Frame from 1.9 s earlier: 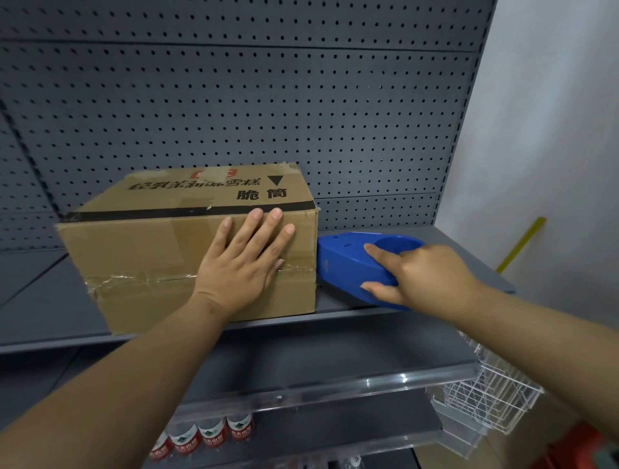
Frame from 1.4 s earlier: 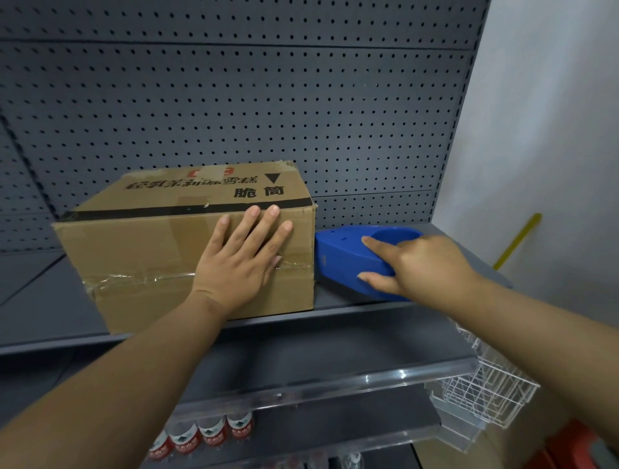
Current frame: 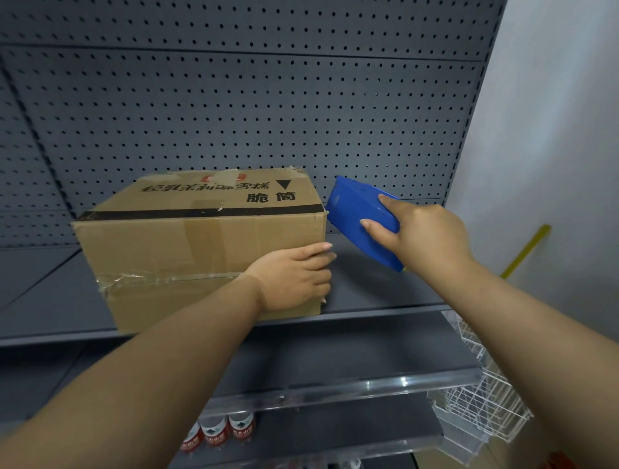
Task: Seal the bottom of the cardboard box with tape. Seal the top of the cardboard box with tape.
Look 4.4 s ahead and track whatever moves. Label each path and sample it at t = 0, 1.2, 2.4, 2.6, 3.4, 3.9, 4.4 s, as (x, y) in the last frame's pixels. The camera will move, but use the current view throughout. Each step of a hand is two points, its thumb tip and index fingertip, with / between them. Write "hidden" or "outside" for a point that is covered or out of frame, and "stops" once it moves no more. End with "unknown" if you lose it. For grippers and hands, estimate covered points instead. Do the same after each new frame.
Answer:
blue tape dispenser: (369, 222) (206, 180) (23, 273) (97, 335) hidden (342, 314) (344, 292)
left hand: (315, 283)/(308, 279) (121, 279)/(118, 238) (107, 117)/(97, 133) (130, 110)/(142, 132) (268, 169)/(273, 219) (319, 123)/(323, 155) (338, 122)/(327, 145)
right hand: (364, 214)/(378, 183) (186, 182)/(240, 127) unknown

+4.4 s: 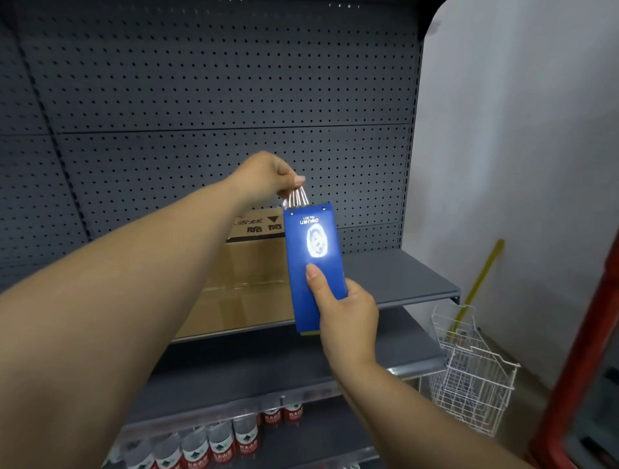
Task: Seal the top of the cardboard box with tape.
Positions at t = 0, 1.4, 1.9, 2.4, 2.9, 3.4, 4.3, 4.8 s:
cardboard box: (242, 280) (242, 280) (242, 280) (238, 282) (255, 266) (250, 238) (249, 250) (252, 248)
blue tape dispenser: (316, 268) (313, 285) (313, 287) (317, 287) (338, 237) (333, 198) (332, 222) (336, 237)
left hand: (307, 179)/(302, 192) (306, 220)/(300, 224) (308, 225)/(300, 230) (307, 238)/(309, 226) (316, 194)/(317, 194) (296, 174)/(302, 185) (314, 180)/(307, 192) (315, 179)/(312, 187)
right hand: (310, 266)/(325, 303) (308, 279)/(314, 308) (309, 279)/(309, 305) (314, 282)/(316, 307) (339, 237)/(346, 259) (330, 173)/(345, 199) (334, 209)/(342, 238) (340, 225)/(346, 255)

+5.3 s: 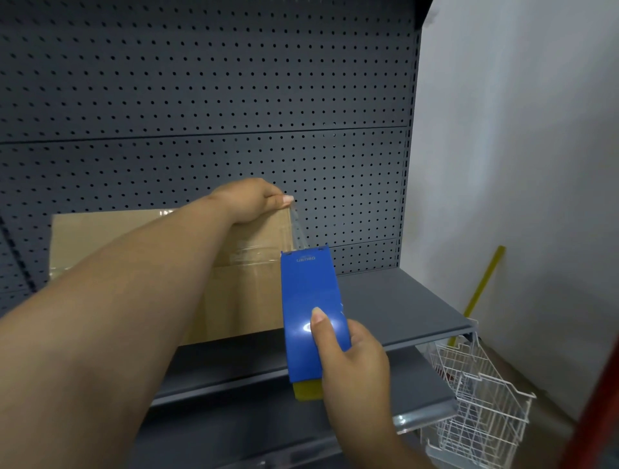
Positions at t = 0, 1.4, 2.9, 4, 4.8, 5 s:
cardboard box: (215, 285) (158, 250) (155, 227) (155, 220) (154, 227) (157, 229)
blue tape dispenser: (314, 319) (297, 300) (299, 311) (290, 294) (292, 301) (297, 313)
left hand: (292, 197)/(282, 208) (275, 212)/(286, 210) (279, 191)/(283, 195) (291, 207)/(281, 191) (293, 221)/(281, 210) (293, 219)/(287, 208)
right hand: (316, 308)/(320, 346) (301, 271)/(321, 315) (301, 283)/(306, 333) (290, 268)/(300, 314) (293, 279)/(297, 318) (298, 288)/(301, 332)

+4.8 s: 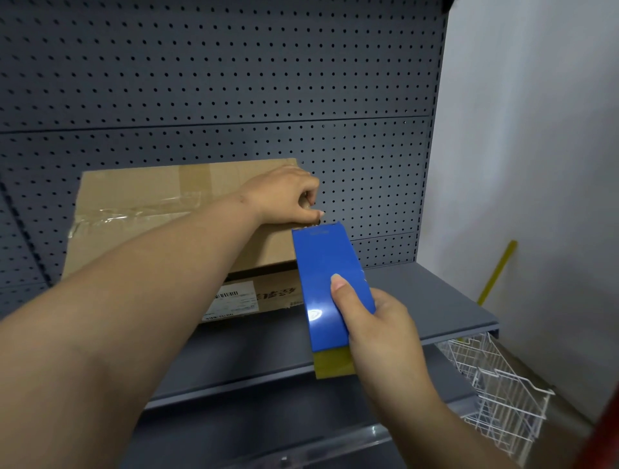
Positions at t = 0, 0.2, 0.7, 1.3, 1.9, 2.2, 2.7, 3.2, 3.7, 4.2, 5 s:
cardboard box: (189, 218) (190, 219) (188, 223) (191, 219) (200, 251) (204, 251) (211, 252) (204, 251) (209, 254) (210, 253) (205, 249)
blue tape dispenser: (332, 297) (338, 310) (333, 301) (337, 302) (344, 299) (350, 293) (361, 270) (328, 255) (329, 266) (336, 286) (329, 295)
left hand: (321, 213)/(308, 202) (320, 212)/(314, 200) (314, 201)/(305, 201) (313, 222)/(319, 223) (305, 256)/(325, 213) (291, 256)/(327, 204) (310, 190)/(331, 199) (311, 189)/(303, 199) (314, 193)/(309, 204) (316, 191)/(311, 201) (325, 194)/(307, 204)
right hand: (335, 274)/(335, 315) (341, 283)/(341, 329) (336, 268)/(368, 314) (339, 265)/(358, 308) (348, 263)/(364, 302) (356, 250)/(375, 289) (367, 229)/(375, 258) (333, 223)/(334, 249) (333, 244)/(330, 273) (340, 267)/(334, 300) (312, 265)/(339, 239)

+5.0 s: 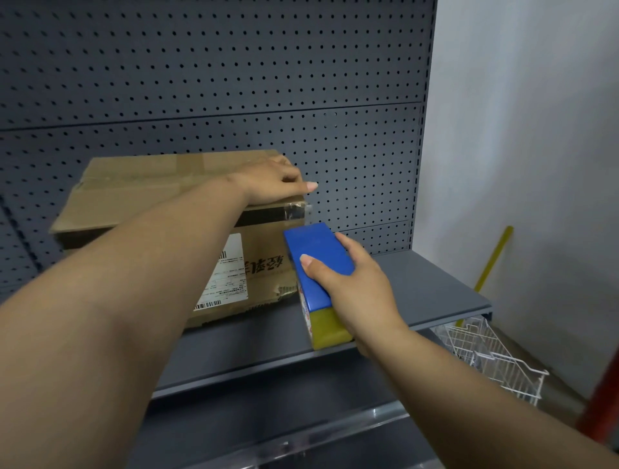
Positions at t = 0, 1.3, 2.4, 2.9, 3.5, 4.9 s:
cardboard box: (198, 242) (179, 236) (184, 233) (208, 280) (212, 328) (196, 308)
blue tape dispenser: (321, 282) (356, 228) (350, 205) (359, 222) (238, 304) (32, 332)
left hand: (316, 183)/(299, 194) (284, 233)/(305, 218) (299, 249)/(305, 232) (280, 247)/(280, 218) (140, 248)/(163, 249) (54, 231)/(58, 252)
right hand: (303, 253)/(330, 228) (357, 190)/(379, 181) (357, 162)/(379, 150) (367, 178)/(388, 157) (236, 289)/(239, 269) (16, 351)/(48, 303)

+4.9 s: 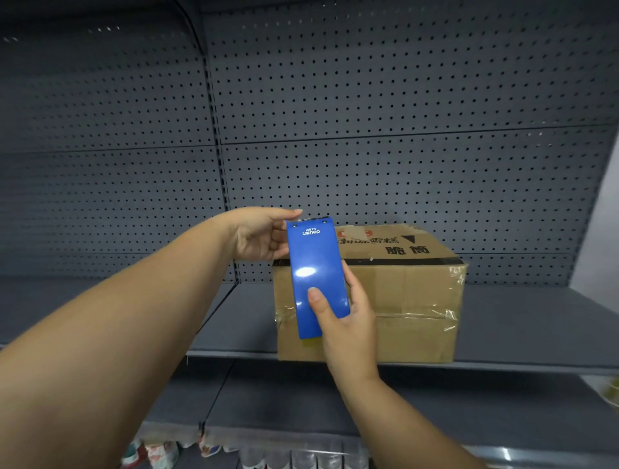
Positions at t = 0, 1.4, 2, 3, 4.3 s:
blue tape dispenser: (317, 278) (248, 326) (252, 336) (251, 338) (265, 331)
left hand: (305, 214)/(302, 229) (252, 247)/(251, 237) (266, 258)/(266, 248) (276, 258)/(270, 262) (294, 264)/(305, 251)
right hand: (305, 288)/(330, 260) (237, 318)/(242, 346) (242, 316)/(247, 354) (242, 320)/(248, 354) (270, 309)/(269, 345)

